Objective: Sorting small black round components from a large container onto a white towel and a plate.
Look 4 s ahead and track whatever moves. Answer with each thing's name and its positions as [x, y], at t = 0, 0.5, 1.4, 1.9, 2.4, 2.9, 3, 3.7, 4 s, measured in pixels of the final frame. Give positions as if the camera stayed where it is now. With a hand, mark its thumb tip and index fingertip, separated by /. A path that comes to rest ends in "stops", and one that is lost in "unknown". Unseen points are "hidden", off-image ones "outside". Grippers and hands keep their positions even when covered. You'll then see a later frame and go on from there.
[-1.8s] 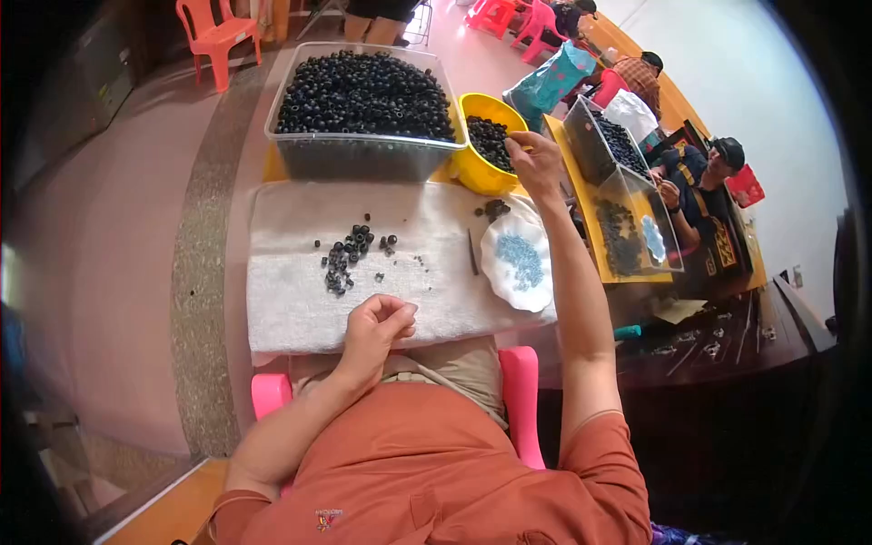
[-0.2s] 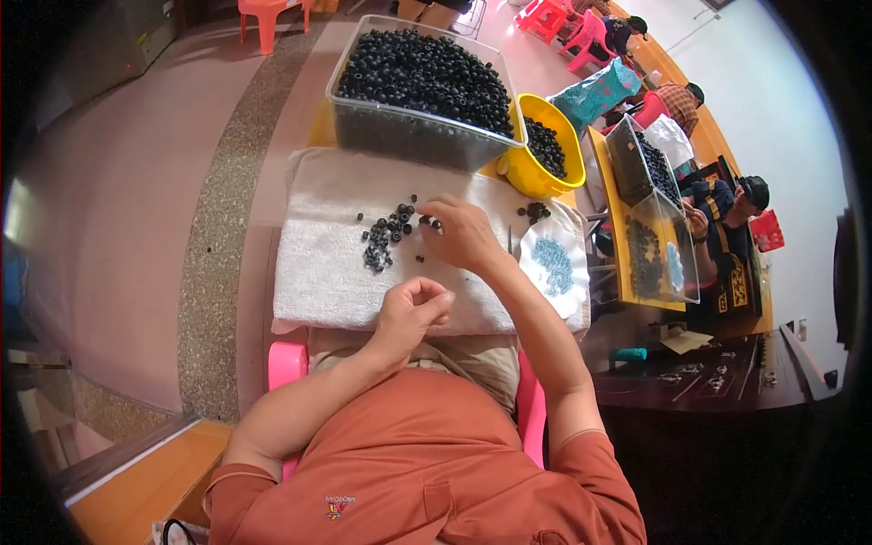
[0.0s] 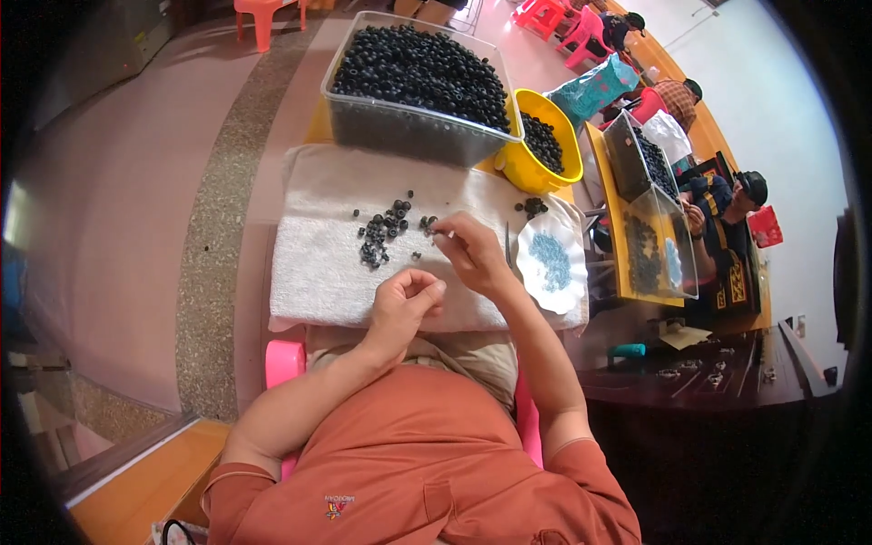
black round cap: [432, 230] [445, 286] [451, 295] [455, 302] stops
left hand: [442, 286]/[439, 286] [438, 285]/[438, 287] [445, 299]/[439, 289] [450, 305]/[446, 292] stops
right hand: [441, 242]/[437, 230] [443, 300]/[444, 284] [451, 308]/[451, 289] [451, 312]/[455, 297] [452, 313]/[456, 296] [543, 272]/[543, 264] [541, 274]/[539, 268] stops

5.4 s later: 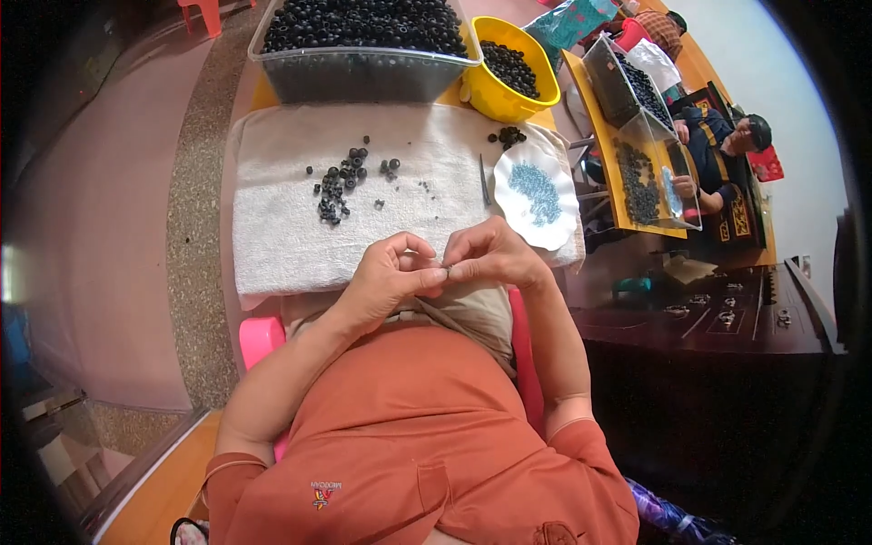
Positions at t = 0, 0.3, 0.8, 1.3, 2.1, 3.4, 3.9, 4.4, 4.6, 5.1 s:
black round cap: [443, 268] [444, 274] [427, 244] [422, 236] [420, 234] [416, 233] [424, 238] stops
small black insert: [391, 174] [391, 174] [391, 174] [391, 174] hidden [426, 216] [424, 234] [426, 239] [425, 240] hidden
left hand: [438, 272]/[431, 257] [440, 281]/[434, 264] [423, 248]/[415, 242] [415, 239]/[408, 235] [415, 239]/[409, 236] [412, 236]/[405, 235] [420, 241]/[413, 238] stops
right hand: [453, 274]/[449, 268] [452, 284]/[451, 280] [430, 264]/[429, 240] [410, 197]/[407, 185] [402, 186]/[402, 183] [435, 220]/[430, 213] [436, 242]/[432, 234] [435, 244]/[432, 240] [433, 243]/[431, 242] [433, 247]/[424, 238]

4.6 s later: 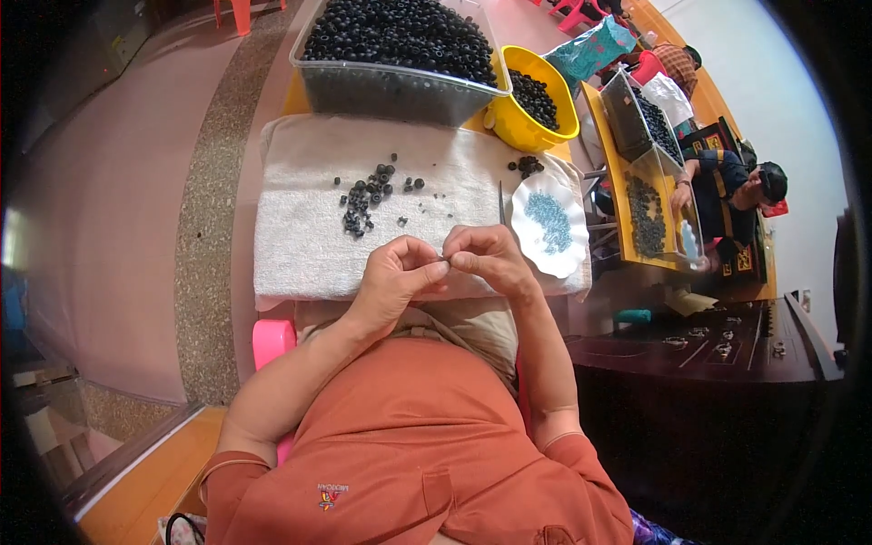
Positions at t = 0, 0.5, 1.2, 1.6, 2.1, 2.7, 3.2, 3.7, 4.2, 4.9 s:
black round cap: [446, 263] [445, 264] [437, 257] [433, 253] [441, 253] [438, 253] [440, 257] [464, 229] hidden hidden
left hand: [441, 265]/[435, 260] [441, 266]/[435, 259] [431, 259]/[425, 252] stops
right hand: [453, 263]/[451, 261] [452, 267]/[444, 258] [433, 272]/[436, 245] [430, 269]/[435, 245] [436, 264]/[447, 242] [435, 267]/[443, 248] [436, 266]/[445, 248] [462, 238]/[470, 219] [560, 114]/[570, 99] [438, 187]/[433, 168]

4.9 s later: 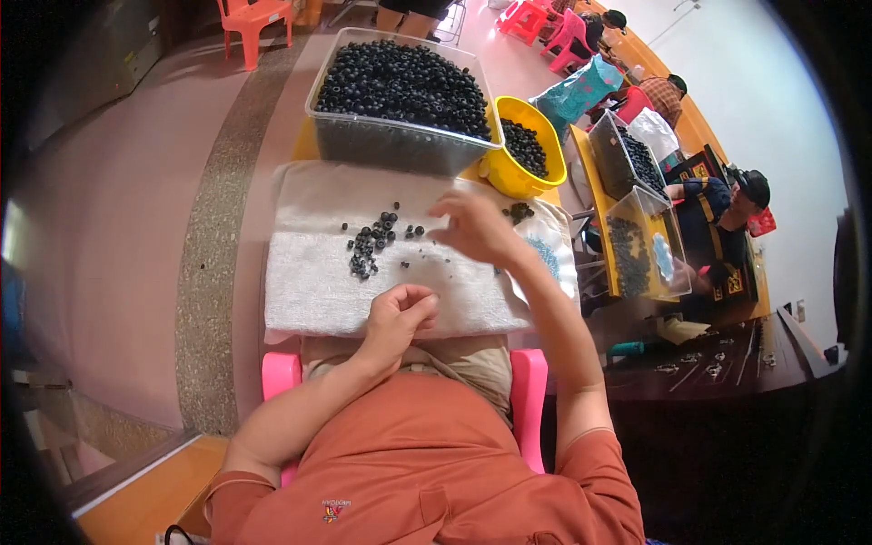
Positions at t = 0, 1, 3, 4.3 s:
black round cap: [420, 230] [436, 297] stops
right hand: [437, 234]/[433, 216] [433, 306]/[438, 292] [529, 265]/[526, 255] [525, 273]/[523, 267]

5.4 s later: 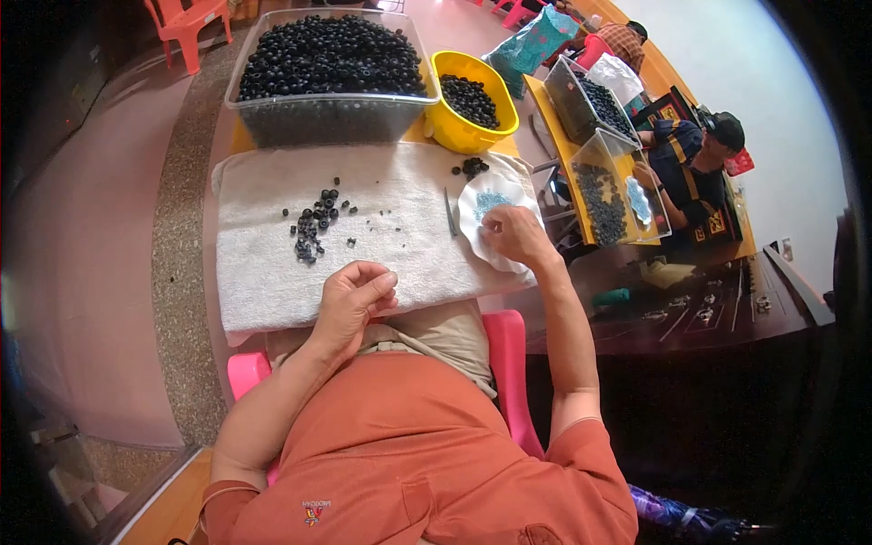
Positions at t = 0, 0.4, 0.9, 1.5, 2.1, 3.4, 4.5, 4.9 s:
black round cap: [394, 274] [393, 274] [395, 274] [396, 278] [408, 289] [403, 284] [402, 274] [396, 270]
small black insert: [352, 241] [352, 241] [352, 241] [352, 241] [352, 241] [352, 241] [370, 238] [377, 236]
left hand: [390, 278]/[387, 275] [391, 278]/[386, 275] [391, 277]/[389, 276] [392, 279]/[389, 278] [402, 292]/[403, 291] [397, 285]/[390, 283] [397, 280]/[403, 273] [391, 275]/[396, 270]
right hand: [491, 232]/[493, 227] [491, 233]/[487, 225] [495, 229]/[486, 220] [450, 265]/[447, 259] [416, 289]/[413, 287] [406, 298]/[402, 283] [366, 246]/[364, 239] [385, 242]/[382, 233]

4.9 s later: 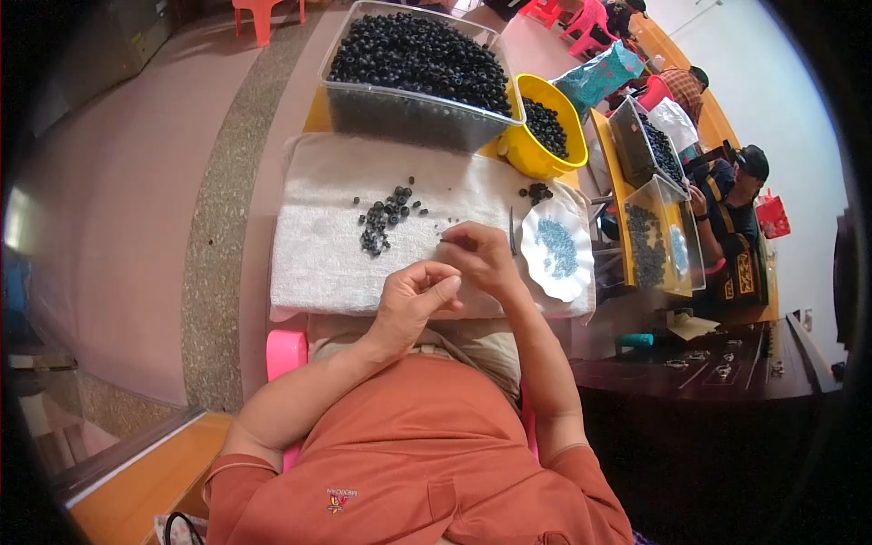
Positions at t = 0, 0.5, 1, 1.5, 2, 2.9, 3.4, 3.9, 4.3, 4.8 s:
small black insert: [443, 241] [453, 248] [455, 269] [453, 274] hidden hidden hidden hidden hidden hidden
left hand: [453, 281]/[457, 277] [446, 273]/[448, 270] [453, 277]/[454, 273] [452, 281]/[449, 276] [449, 279]/[444, 274] [446, 282]/[441, 273] [447, 284]/[441, 276] stops
right hand: [447, 248]/[445, 239] [457, 249]/[455, 246] [463, 271]/[461, 271] [459, 274]/[454, 277] [452, 299]/[453, 269] [448, 293]/[452, 269] [453, 293]/[452, 272] [454, 303]/[451, 282] stops

